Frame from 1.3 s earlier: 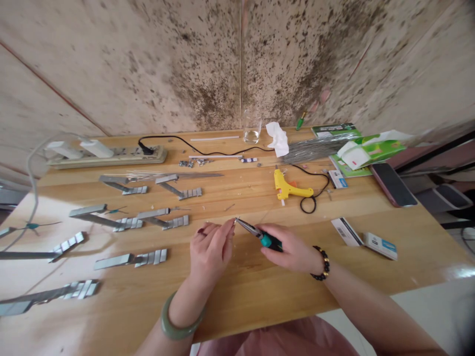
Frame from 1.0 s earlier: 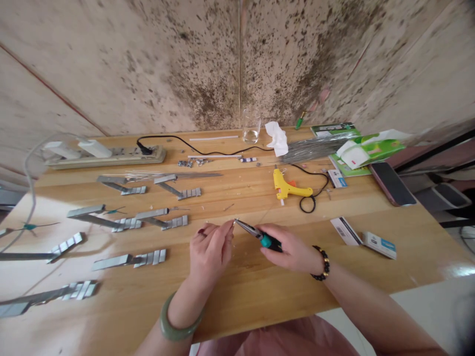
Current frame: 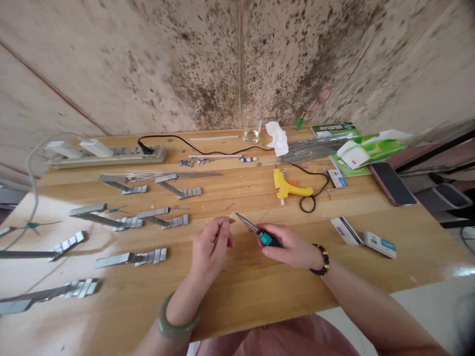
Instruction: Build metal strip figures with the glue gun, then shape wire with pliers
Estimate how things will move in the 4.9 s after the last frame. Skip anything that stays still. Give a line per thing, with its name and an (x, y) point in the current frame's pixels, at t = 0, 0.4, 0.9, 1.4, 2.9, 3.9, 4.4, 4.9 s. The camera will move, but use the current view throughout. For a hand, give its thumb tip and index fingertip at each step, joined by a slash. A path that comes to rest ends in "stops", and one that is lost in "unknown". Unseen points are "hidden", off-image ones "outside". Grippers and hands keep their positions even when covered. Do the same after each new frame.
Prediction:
thin wire piece: (230, 218) (233, 220) (233, 220) (231, 217) (232, 217) (238, 220) stops
left hand: (226, 223)/(233, 226) (231, 225)/(236, 234) (232, 224)/(238, 227) (227, 220)/(232, 225) (223, 216)/(231, 215) (236, 226)/(240, 222) (236, 226)/(241, 226) (237, 227)/(240, 229)
right hand: (261, 251)/(250, 234) (262, 250)/(249, 234) (261, 245)/(251, 230) (262, 248)/(251, 237) (263, 240)/(256, 231) (261, 246)/(252, 230) stops

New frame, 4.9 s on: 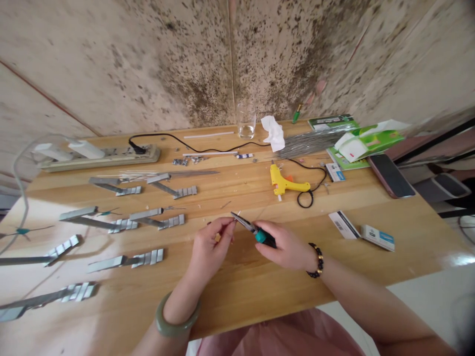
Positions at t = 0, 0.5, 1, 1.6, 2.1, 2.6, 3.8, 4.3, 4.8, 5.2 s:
left hand: (232, 226)/(236, 227) (234, 225)/(238, 222) (232, 223)/(236, 222) (232, 224)/(235, 221) (231, 225)/(236, 218) (230, 222)/(236, 217) (232, 224)/(235, 220) (234, 226)/(237, 222) stops

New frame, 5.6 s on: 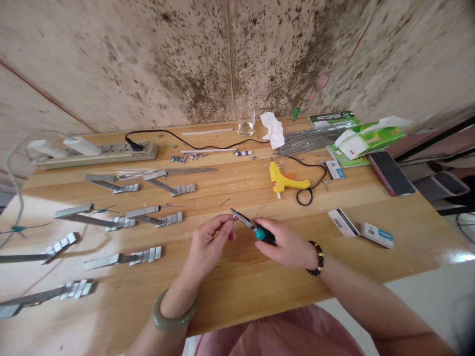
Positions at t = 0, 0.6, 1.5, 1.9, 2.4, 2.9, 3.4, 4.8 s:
teal-handled needle-nose pliers: (257, 231) (258, 231) (257, 231) (257, 232) (258, 230) (258, 231) (257, 231) (257, 247)
thin wire piece: (235, 218) (236, 217) (234, 217) (235, 218) (234, 216) (236, 217) (233, 217) (220, 218)
left hand: (231, 223)/(237, 222) (232, 223)/(238, 219) (230, 222)/(235, 219) (231, 224)/(236, 225) (231, 221)/(235, 218) (232, 222)/(236, 222) (232, 221)/(236, 221) (216, 214)/(220, 216)
right hand: (258, 242)/(248, 227) (257, 242)/(248, 228) (258, 242)/(249, 226) (258, 242)/(248, 229) (257, 239)/(249, 224) (257, 240)/(248, 228) (257, 241)/(248, 225) (253, 262)/(241, 250)

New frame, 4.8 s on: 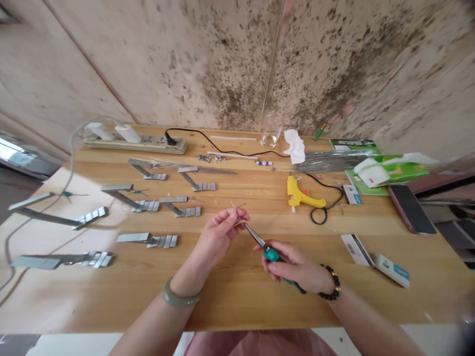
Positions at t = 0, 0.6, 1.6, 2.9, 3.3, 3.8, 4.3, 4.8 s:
teal-handled needle-nose pliers: (270, 253) (270, 256) (276, 251) (279, 240) stops
thin wire piece: (240, 219) (239, 217) (238, 218) (265, 241) stops
left hand: (239, 214)/(241, 216) (240, 217)/(242, 222) (239, 216)/(242, 222) (269, 238)/(266, 250) stops
right hand: (266, 267)/(254, 253) (266, 270)/(254, 256) (271, 266)/(262, 250) (268, 254)/(270, 241) stops

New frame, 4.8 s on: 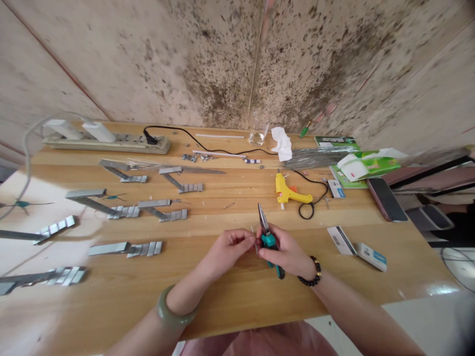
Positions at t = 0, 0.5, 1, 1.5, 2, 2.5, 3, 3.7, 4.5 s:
teal-handled needle-nose pliers: (268, 239) (269, 239) (268, 239) (268, 241) (268, 240) (267, 236) (282, 222) (266, 238) (261, 220)
thin wire piece: (255, 238) (256, 240) (256, 241) (255, 242) (257, 241) (244, 230) (241, 226) (262, 237) (229, 202)
left hand: (260, 239)/(257, 250) (261, 241)/(259, 249) (261, 240)/(258, 249) (261, 242)/(258, 253) (260, 238)/(257, 248) (243, 221)/(241, 227) (244, 221)/(240, 224) (264, 241)/(259, 242) (224, 200)/(223, 202)
right hand: (259, 254)/(259, 240) (259, 254)/(258, 239) (260, 256)/(258, 240) (262, 258)/(258, 241) (260, 255)/(258, 240) (260, 251)/(257, 236) (289, 225)/(270, 214) (270, 242)/(254, 239) (274, 217)/(252, 235)

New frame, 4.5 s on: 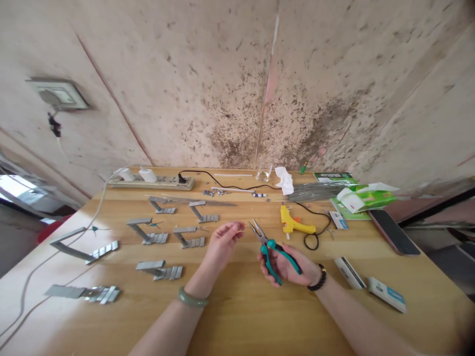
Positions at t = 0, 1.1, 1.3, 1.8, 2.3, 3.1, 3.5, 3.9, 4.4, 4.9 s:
teal-handled needle-nose pliers: (269, 246) (268, 258) stops
right hand: (279, 243)/(262, 260) (279, 253)/(265, 276) (279, 252)/(266, 276) (277, 253)/(266, 275) (271, 261)/(262, 271) (266, 265)/(260, 265) (272, 261)/(261, 268) (272, 260)/(261, 269) stops

